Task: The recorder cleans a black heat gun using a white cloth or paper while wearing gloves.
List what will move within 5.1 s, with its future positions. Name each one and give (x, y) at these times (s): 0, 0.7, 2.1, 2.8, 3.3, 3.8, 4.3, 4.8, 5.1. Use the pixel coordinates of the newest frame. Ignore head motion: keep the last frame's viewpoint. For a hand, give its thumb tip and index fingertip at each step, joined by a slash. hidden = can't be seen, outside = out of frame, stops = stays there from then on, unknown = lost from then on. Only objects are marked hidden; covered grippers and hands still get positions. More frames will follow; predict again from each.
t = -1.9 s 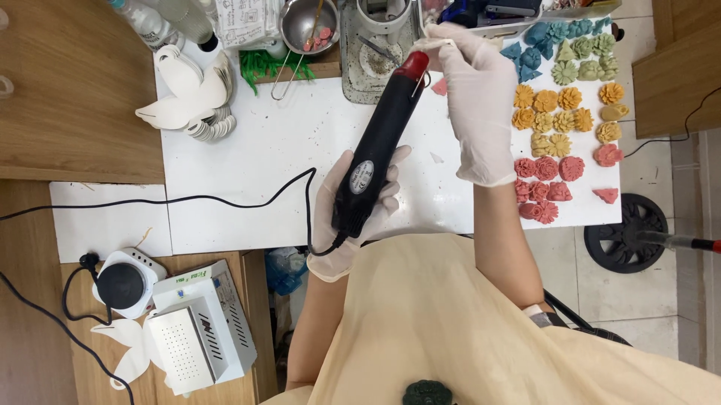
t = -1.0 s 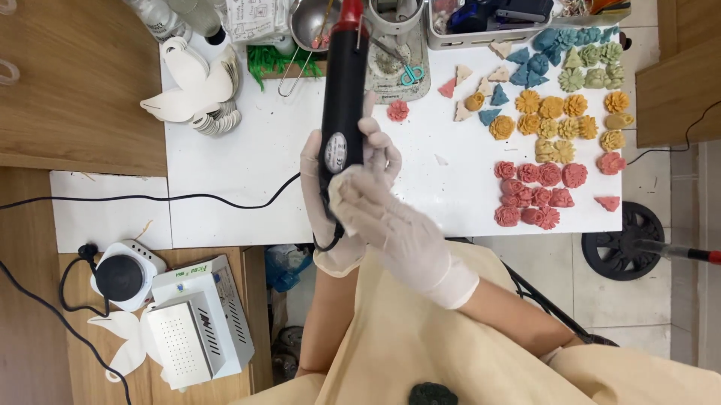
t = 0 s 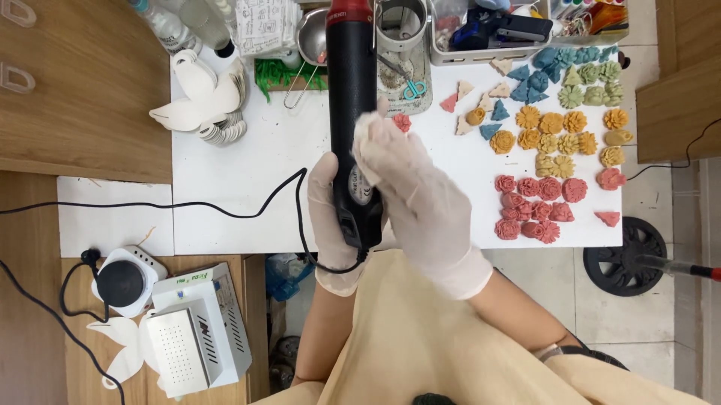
black heat gun with red nozzle: (353, 110) (301, 95) (282, 117) (252, 136) (275, 135) (246, 139) (233, 151) (187, 206) (222, 277)
crumpled white tissue: (370, 137) (359, 185) (365, 213) (349, 212) (344, 211) (352, 209) (353, 223) (359, 234) (359, 207)
left hand: (327, 157)/(369, 126) (311, 122)/(344, 119) (297, 142)/(288, 122) (276, 163)/(270, 138) (272, 154)/(313, 140) (282, 150)/(254, 129) (273, 174)/(247, 148) (204, 197)/(238, 170) (239, 261)/(285, 251)
right hand: (378, 171)/(367, 141) (377, 217)/(360, 191) (383, 237)/(365, 223) (375, 239)/(354, 216) (366, 239)/(345, 222) (401, 228)/(366, 213) (375, 240)/(351, 223) (369, 242)/(354, 241) (351, 162)/(329, 160)

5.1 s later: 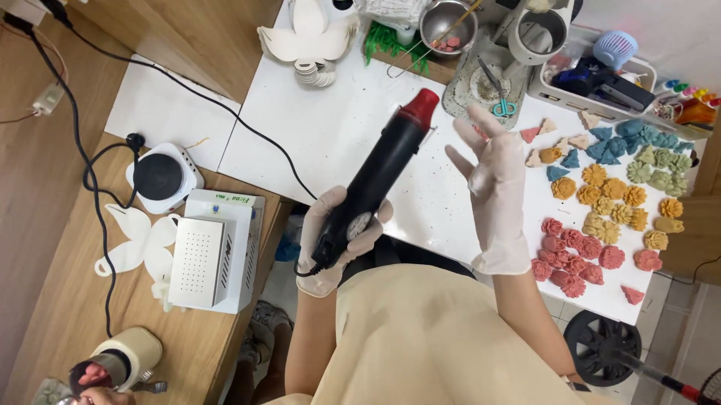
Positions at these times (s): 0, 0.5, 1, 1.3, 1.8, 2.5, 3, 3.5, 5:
black heat gun with red nozzle: (376, 180) (342, 197) (312, 173) (277, 237) (194, 235) (204, 264) (203, 221) stops
crumpled white tissue: (480, 178) (398, 152) (350, 130) hidden hidden hidden hidden (384, 165) hidden
stack of white petal-shaped paper cutouts: (308, 39) (308, 39) (308, 39) (308, 39) (308, 39) (308, 39) (308, 39) (308, 39) (496, 187)
left hand: (338, 186)/(383, 195) (326, 212)/(366, 203) (357, 277)/(364, 282) (339, 237)/(316, 222) (193, 234)/(205, 226) outside (178, 242)/(230, 222) (250, 86)/(292, 107) (450, 203)/(437, 185)
right hand: (497, 131)/(470, 122) (379, 145)/(386, 157) (329, 152)/(339, 136) (269, 251)/(259, 217) (235, 201)/(226, 171) (207, 184)/(224, 183) (228, 165)/(243, 168) (370, 167)/(374, 174) (522, 193)/(527, 181)

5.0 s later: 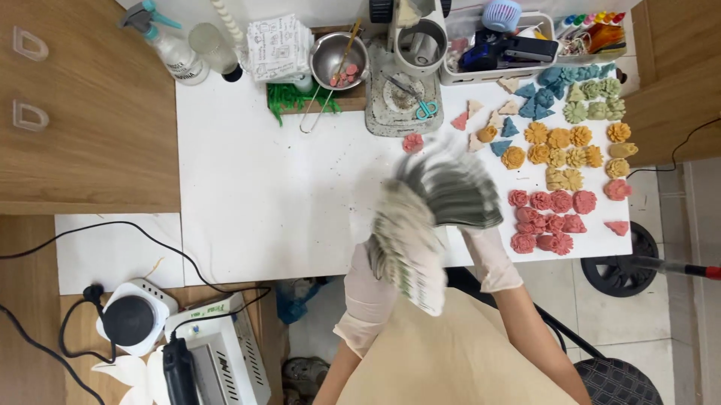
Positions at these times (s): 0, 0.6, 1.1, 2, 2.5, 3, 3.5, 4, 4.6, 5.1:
stack of white petal-shaped paper cutouts: (428, 219) (445, 218) (472, 219) (557, 221) (560, 221) (441, 7) outside outside (400, 4) (409, 1)
pale green tree-shaped wax piece: (407, 13) (407, 13) (407, 13) (407, 13) (360, 80) (306, 156) (305, 240) (312, 254) (319, 241) (386, 92)
left hand: (396, 256)/(378, 242) (446, 258)/(407, 234) (479, 257)/(434, 225) (461, 106)/(428, 73) (393, 20)/(388, 3) (317, 161)/(302, 141) (315, 240)/(303, 227) (323, 252)/(310, 237) (332, 244)/(309, 229) (396, 107)/(385, 68)
right hand: (453, 212)/(452, 195) (466, 206)/(451, 185) (493, 191)/(478, 171) (580, 210)/(551, 204) (577, 219)/(549, 217) (480, 8)/(458, 14) outside outside outside/(432, 12) (529, 82)/(500, 86)

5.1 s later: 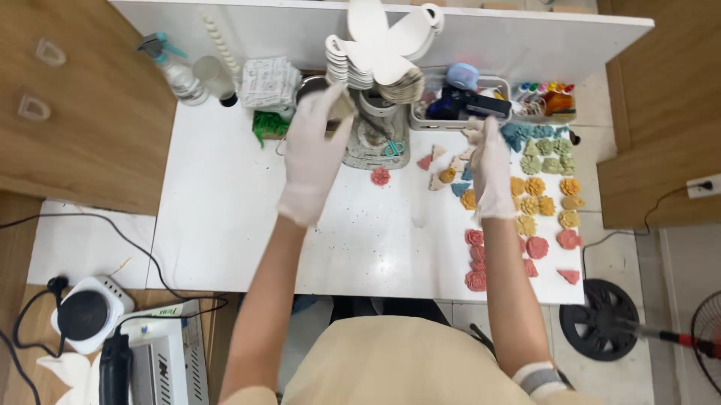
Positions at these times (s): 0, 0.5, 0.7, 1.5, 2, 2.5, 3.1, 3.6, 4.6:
pale green tree-shaped wax piece: (341, 107) (357, 73) (362, 62) (378, 26) stops
silver-gray handheld device: hidden hidden hidden hidden (452, 97) (458, 83) stops
small teal-handled scissors: (391, 146) (391, 146) (391, 146) (391, 146) (391, 146) (391, 146) (391, 146) (402, 136) (436, 235)
metal tweezers: (373, 127) hidden hidden hidden hidden hidden hidden hidden (415, 231)
left hand: (350, 121)/(337, 85) (388, 18)/(386, 15) (396, 18)/(390, 19) (381, 97)/(369, 91) (436, 77)/(430, 85) (416, 121)/(411, 113) (363, 129)/(359, 128) (389, 143)/(387, 140) (413, 234)/(422, 226)
right hand: (493, 120)/(470, 122) (505, 275)/(485, 274) (509, 278)/(490, 276) (539, 308)/(514, 307) (525, 297)/(501, 298) (527, 297)/(506, 297) (506, 295)/(485, 297) (502, 295)/(481, 297) (447, 226)/(443, 220)

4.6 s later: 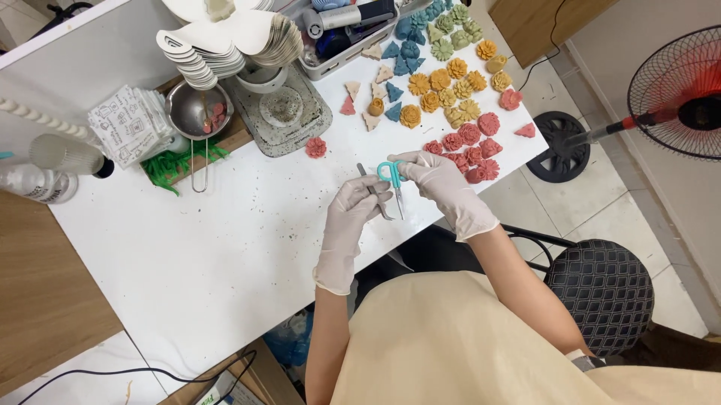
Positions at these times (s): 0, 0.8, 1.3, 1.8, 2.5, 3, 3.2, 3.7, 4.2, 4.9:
crumpled white tissue: hidden hidden hidden hidden (471, 51) (394, 175) hidden hidden hidden hidden
small teal-handled scissors: (393, 182) (469, 46) outside outside stops
pink wax flower: (315, 147) (315, 147) (315, 147) (315, 147) (315, 147) (315, 147) (315, 147) (306, 153) (366, 149) (386, 147)
left hand: (373, 194)/(376, 181) (442, 129)/(413, 115) (421, 178)/(399, 179) (427, 168)/(403, 171) (382, 214)/(364, 209) (313, 268)/(308, 259) (301, 277)/(297, 268) (302, 331)/(297, 319) (242, 344)/(236, 338) outside
right hand: (398, 167)/(391, 163) (467, 38)/(458, 51) outside outside (474, 15)/(453, 38) (389, 168)/(382, 171) (343, 157)/(351, 155) (292, 163)/(302, 154) (355, 166)/(367, 147) (372, 153)/(392, 136)

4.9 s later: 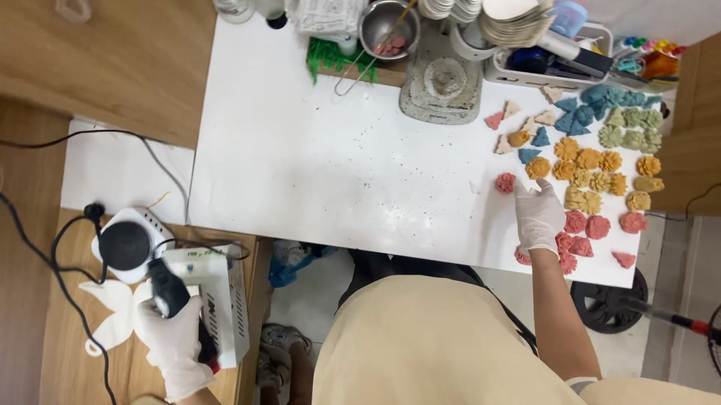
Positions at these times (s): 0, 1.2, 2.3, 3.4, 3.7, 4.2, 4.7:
black heat gun with red nozzle: (182, 312) (443, 161) (425, 136) (419, 117) (419, 117) (418, 116) (417, 112)
crumpled white tissue: hidden hidden hidden (433, 147) (441, 155) (452, 166) (453, 176)
left hand: (203, 292)/(175, 289) (487, 214)/(455, 202) (438, 147)/(436, 138) (429, 116)/(428, 116) (427, 117)/(428, 114) (426, 115)/(424, 110) (423, 111)/(421, 106)
right hand: (514, 182)/(540, 182) (458, 128)/(441, 142) (427, 110)/(421, 128) (437, 100)/(421, 131) (447, 124)/(427, 145) (459, 138)/(437, 158) (453, 164)/(448, 168)

